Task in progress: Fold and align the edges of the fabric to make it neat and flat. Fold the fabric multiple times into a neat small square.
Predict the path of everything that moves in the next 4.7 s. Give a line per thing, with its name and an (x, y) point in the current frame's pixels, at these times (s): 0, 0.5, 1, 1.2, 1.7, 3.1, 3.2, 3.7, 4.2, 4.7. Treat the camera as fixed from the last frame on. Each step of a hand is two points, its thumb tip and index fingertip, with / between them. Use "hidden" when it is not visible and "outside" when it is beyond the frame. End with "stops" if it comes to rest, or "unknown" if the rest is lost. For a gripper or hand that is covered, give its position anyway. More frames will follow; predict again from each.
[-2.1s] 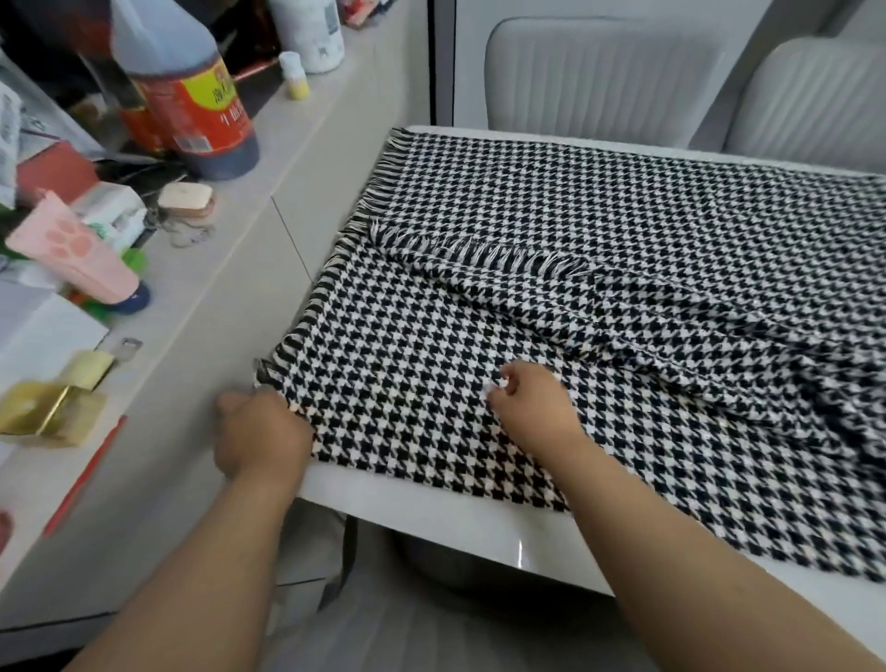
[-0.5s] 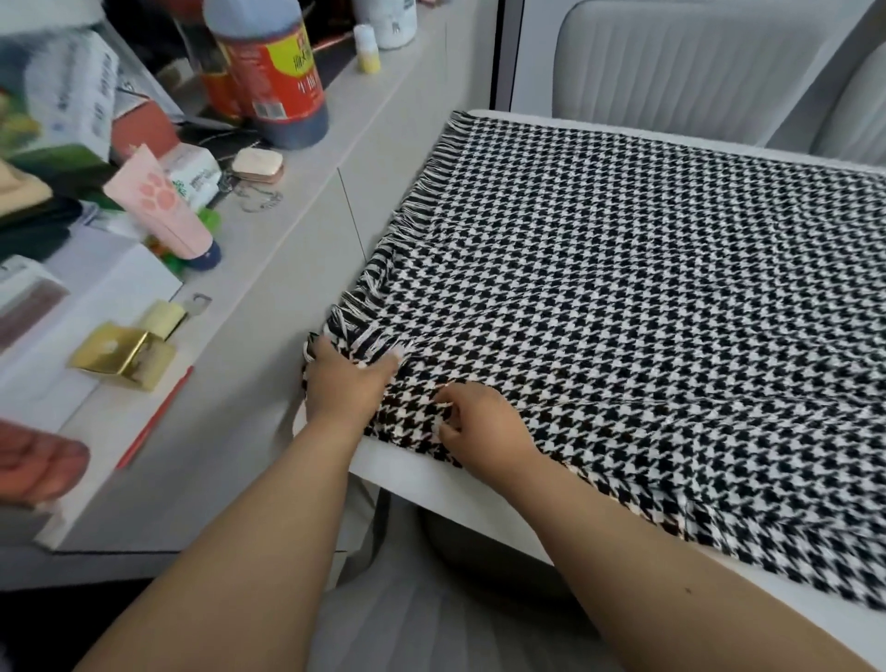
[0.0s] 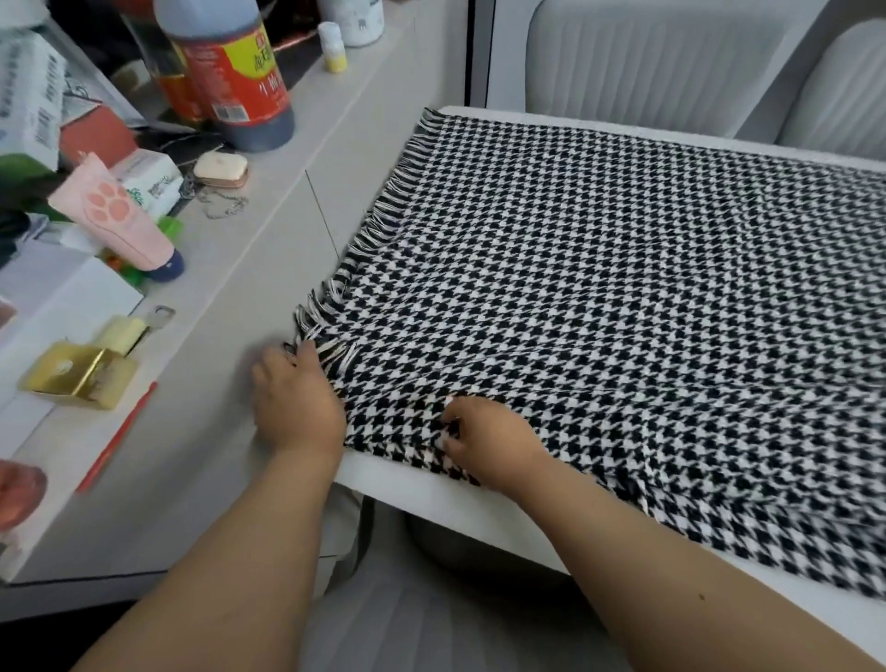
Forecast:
black-and-white houndstooth scarf: (637, 305) (649, 311) (665, 313) (673, 324) (719, 322) (767, 336) (773, 341) (786, 347) (808, 369) outside
left hand: (316, 372)/(303, 356) (500, 444)/(494, 439) (549, 473)/(538, 468) (638, 498)/(624, 488) (815, 554)/(800, 496) (748, 494)/(730, 505) (809, 529)/(784, 526) (861, 612)/(879, 620) outside outside
right hand: (438, 431)/(442, 410) (632, 482)/(631, 455) (743, 529)/(739, 534) (854, 554)/(854, 553) outside outside outside outside outside outside

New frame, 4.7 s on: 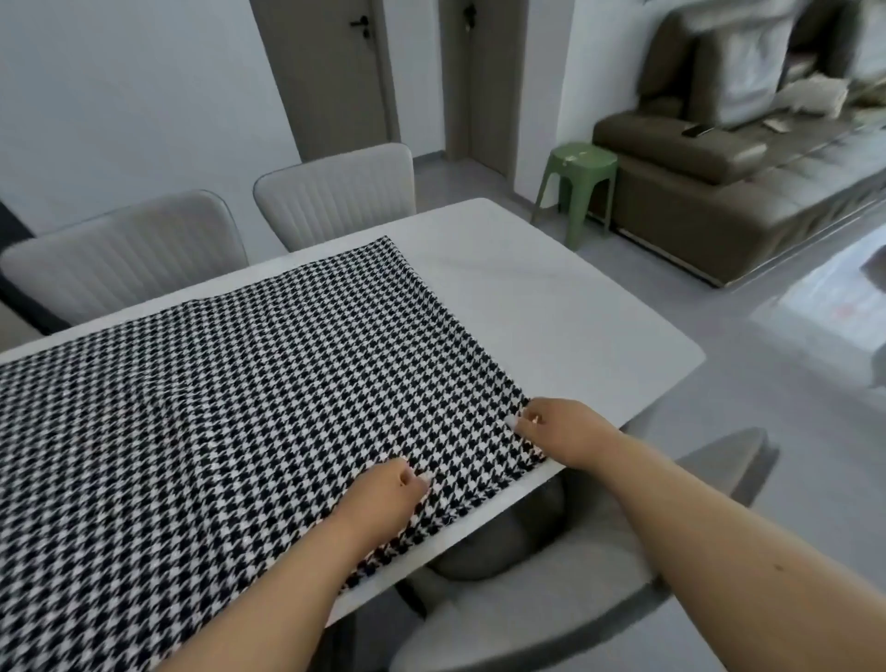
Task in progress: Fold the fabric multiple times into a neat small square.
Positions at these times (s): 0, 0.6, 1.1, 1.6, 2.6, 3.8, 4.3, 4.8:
black-and-white houndstooth scarf: (208, 443) (253, 409) (253, 409) (253, 409) (253, 409) (318, 321) (322, 291) (377, 252)
left hand: (428, 471)/(413, 499) (655, 367)/(640, 389) (785, 308)/(771, 323) (734, 246)/(725, 260) (601, 226)/(606, 239) (492, 383)/(486, 385) (487, 375)/(484, 376) (527, 336)/(533, 347)
right hand: (508, 417)/(527, 426) (715, 291)/(711, 309) outside (839, 164)/(838, 175) (607, 151)/(610, 157) (421, 255)/(420, 266) (382, 251)/(381, 252) (384, 194)/(384, 214)

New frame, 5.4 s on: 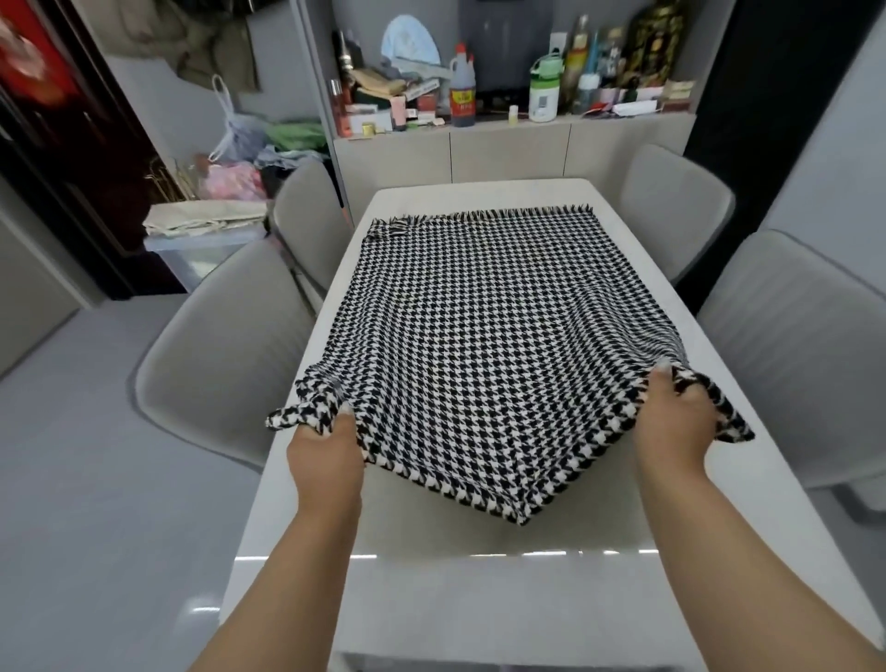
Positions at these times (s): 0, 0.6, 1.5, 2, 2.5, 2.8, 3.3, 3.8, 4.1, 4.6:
black-and-white houndstooth scarf: (491, 333) (507, 500) (511, 310) (484, 315) (481, 332) (475, 301) (475, 301) (469, 316) (472, 337) (472, 337)
left hand: (343, 402)/(338, 434) (260, 380)/(244, 415) (342, 245)/(337, 230) unknown
right hand: (669, 359)/(658, 394) (867, 325)/(833, 397) (654, 202)/(649, 219) (600, 192)/(594, 208) (579, 225)/(579, 238) (537, 249)/(538, 250) (510, 259)/(520, 243) (520, 247)/(520, 243) (488, 275)/(497, 259) (540, 291)/(553, 276)

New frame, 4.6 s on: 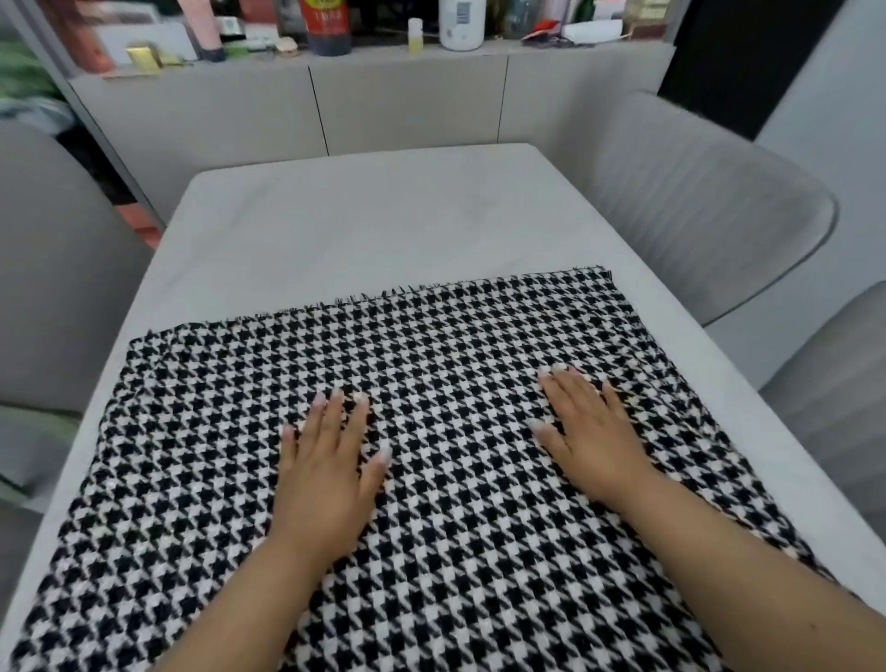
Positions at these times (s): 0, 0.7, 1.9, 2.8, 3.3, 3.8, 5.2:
black-and-white houndstooth scarf: (415, 457) (415, 457) (447, 475) outside outside outside outside
left hand: (381, 446)/(356, 393) (512, 652)/(472, 550) outside outside (685, 565)/(627, 488) (587, 484)/(543, 436) outside
right hand: (537, 417)/(548, 368) (652, 559)/(651, 474) outside/(525, 658) outside (744, 448)/(757, 470) (687, 466)/(669, 421) (794, 534)/(798, 487)

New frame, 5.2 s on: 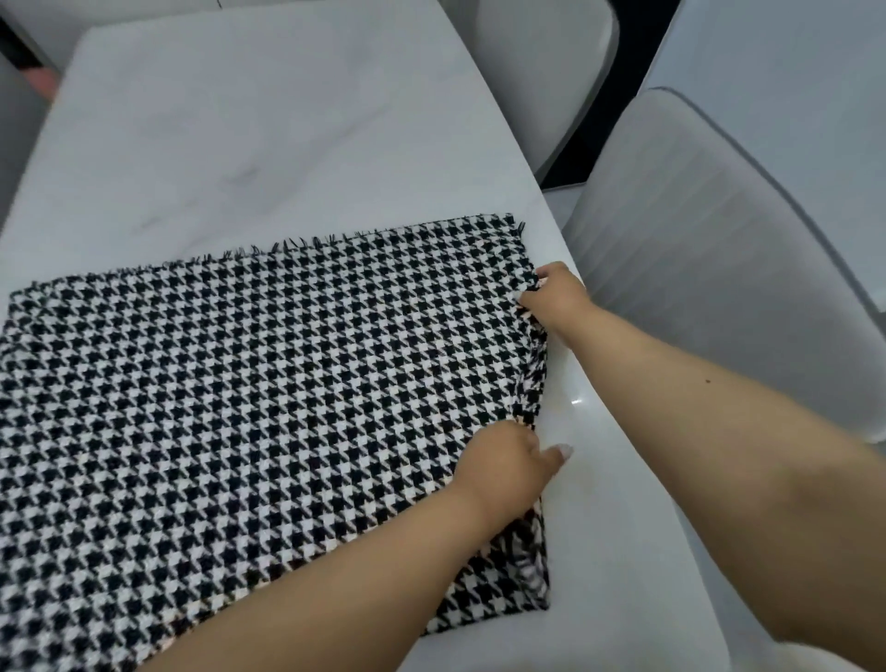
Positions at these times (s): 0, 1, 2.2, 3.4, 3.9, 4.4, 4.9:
black-and-white houndstooth scarf: (284, 416) (147, 489) (129, 460) (158, 445) (136, 468) stops
left hand: (565, 445)/(522, 471) (141, 552)/(155, 506) outside outside outside outside (43, 551)/(43, 495)
right hand: (514, 293)/(539, 269) (195, 264)/(213, 188) outside/(20, 305) outside outside (92, 474)/(101, 411) (165, 491)/(221, 434)

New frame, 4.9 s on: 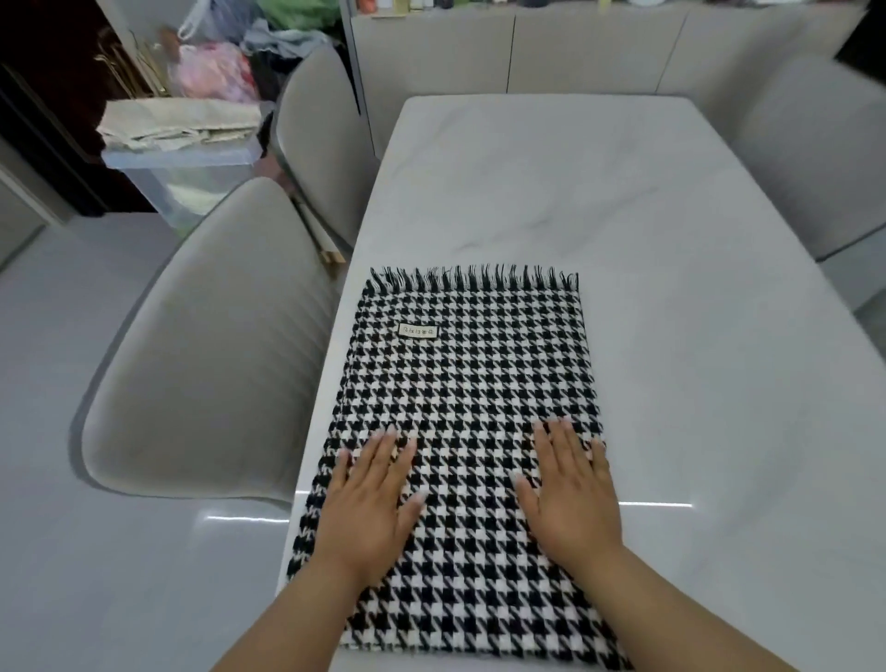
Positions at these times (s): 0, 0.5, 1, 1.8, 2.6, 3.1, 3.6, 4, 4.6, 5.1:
black-and-white houndstooth scarf: (468, 443) (468, 443) (484, 448) (493, 418) (475, 349) (469, 345) (469, 343) (469, 343) (473, 354) (488, 417)
left hand: (419, 490)/(408, 444) (377, 482)/(356, 443) (401, 535)/(408, 487) (360, 459)/(376, 460) (359, 291)/(372, 330) (344, 324)/(347, 351) (483, 347)/(478, 315) (405, 308)/(389, 288) (388, 351)/(349, 358) (408, 399)/(387, 434)
right hand: (520, 469)/(546, 434) (575, 479)/(603, 432) (606, 490)/(601, 460) (653, 420)/(639, 427) (585, 285)/(583, 318) (574, 302)/(585, 323) (495, 332)/(483, 314) (524, 299)/(535, 274) (550, 328)/(592, 337) (575, 396)/(598, 395)

